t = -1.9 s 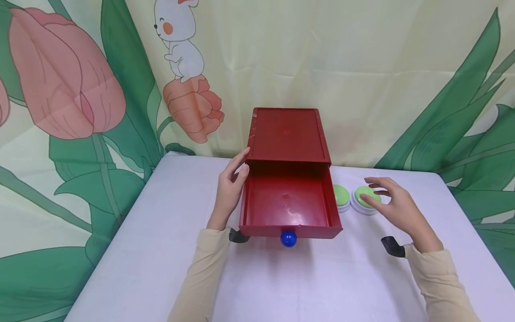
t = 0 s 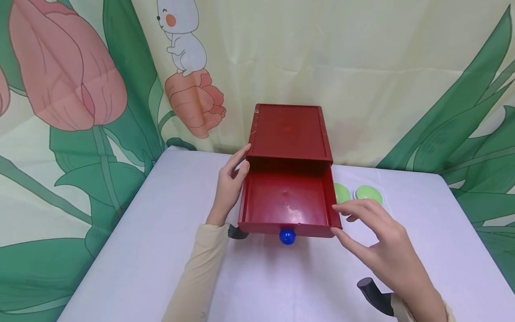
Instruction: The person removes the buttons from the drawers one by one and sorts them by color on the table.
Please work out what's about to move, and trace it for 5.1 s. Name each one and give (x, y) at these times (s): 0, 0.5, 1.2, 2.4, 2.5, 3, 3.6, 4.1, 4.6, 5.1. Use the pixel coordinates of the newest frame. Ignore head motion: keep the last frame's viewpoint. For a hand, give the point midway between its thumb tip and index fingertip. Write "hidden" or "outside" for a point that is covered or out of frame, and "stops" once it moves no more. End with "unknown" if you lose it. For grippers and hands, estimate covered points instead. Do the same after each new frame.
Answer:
red drawer with blue knob: (289, 201) (289, 201) (289, 201) (289, 201) (289, 201) (288, 196) (289, 190) (289, 184) (289, 180) (289, 174)
right hand: (336, 222) (319, 236) (306, 244) (284, 240) (284, 240) (284, 232) (285, 218) (285, 206) (285, 198) (285, 185)

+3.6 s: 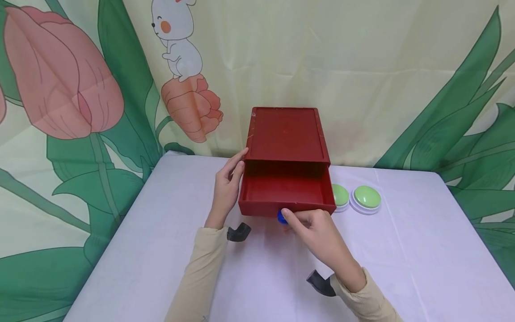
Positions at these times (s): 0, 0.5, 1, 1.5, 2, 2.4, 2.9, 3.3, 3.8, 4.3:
red drawer with blue knob: (286, 192) (287, 186) (287, 182) (287, 176) (286, 173) stops
right hand: (283, 221) (284, 209) (283, 201) (282, 188) (282, 179) (282, 178) (290, 182) (293, 189) (283, 194) (283, 197)

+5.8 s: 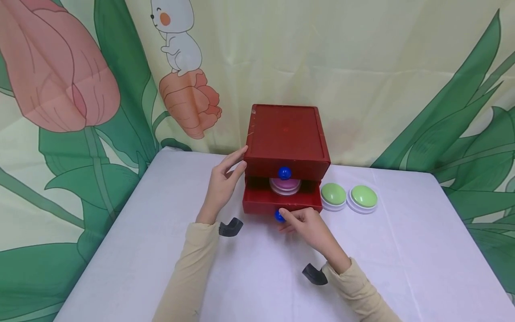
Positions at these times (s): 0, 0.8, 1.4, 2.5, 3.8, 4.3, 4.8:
red drawer with blue knob: (282, 199) (284, 206) (284, 210) (285, 216) stops
right hand: (281, 219) (281, 232) (281, 239) (283, 251) (305, 228) (302, 211) (294, 204)

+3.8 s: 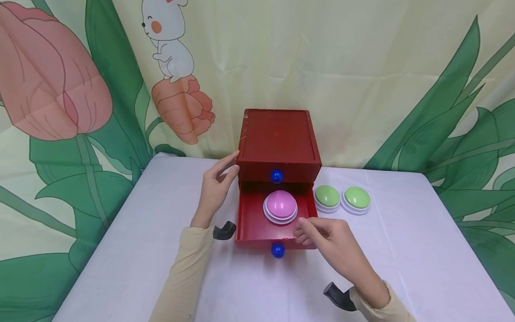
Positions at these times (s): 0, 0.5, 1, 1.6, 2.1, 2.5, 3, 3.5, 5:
pink button: (280, 207) (280, 207) (280, 207) (279, 206) (280, 207) (281, 207) (285, 206) (293, 205) (345, 209)
right hand: (298, 230) (295, 213) (287, 206) (285, 208) (281, 207) (283, 208) (288, 207) (298, 206) (351, 210)

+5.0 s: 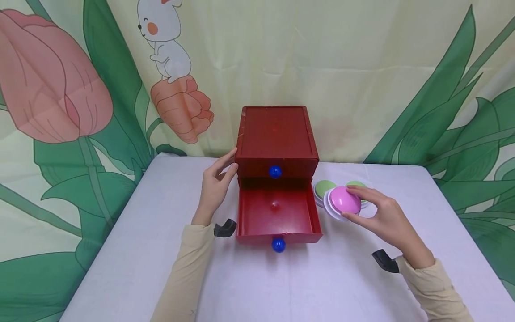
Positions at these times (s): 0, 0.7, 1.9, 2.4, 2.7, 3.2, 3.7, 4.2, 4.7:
pink button: (343, 203) (335, 213) (335, 219) stops
right hand: (349, 204) (341, 213) (339, 220) (340, 220) (340, 218) (337, 217) (330, 220) (320, 228) (309, 240)

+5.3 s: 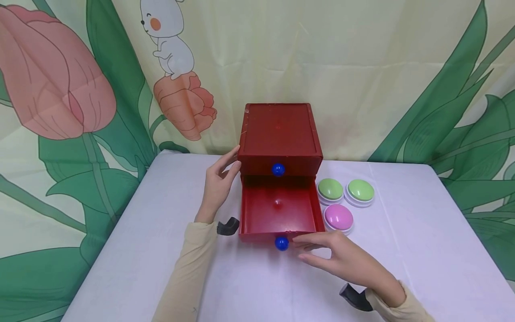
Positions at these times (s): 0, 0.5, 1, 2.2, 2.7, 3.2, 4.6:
red drawer with blue knob: (281, 212) (281, 212) (281, 212) (279, 203) (279, 197) (278, 188) (278, 185)
right hand: (297, 252) (286, 254) (285, 256) (281, 235) (278, 220) (277, 203) (279, 204)

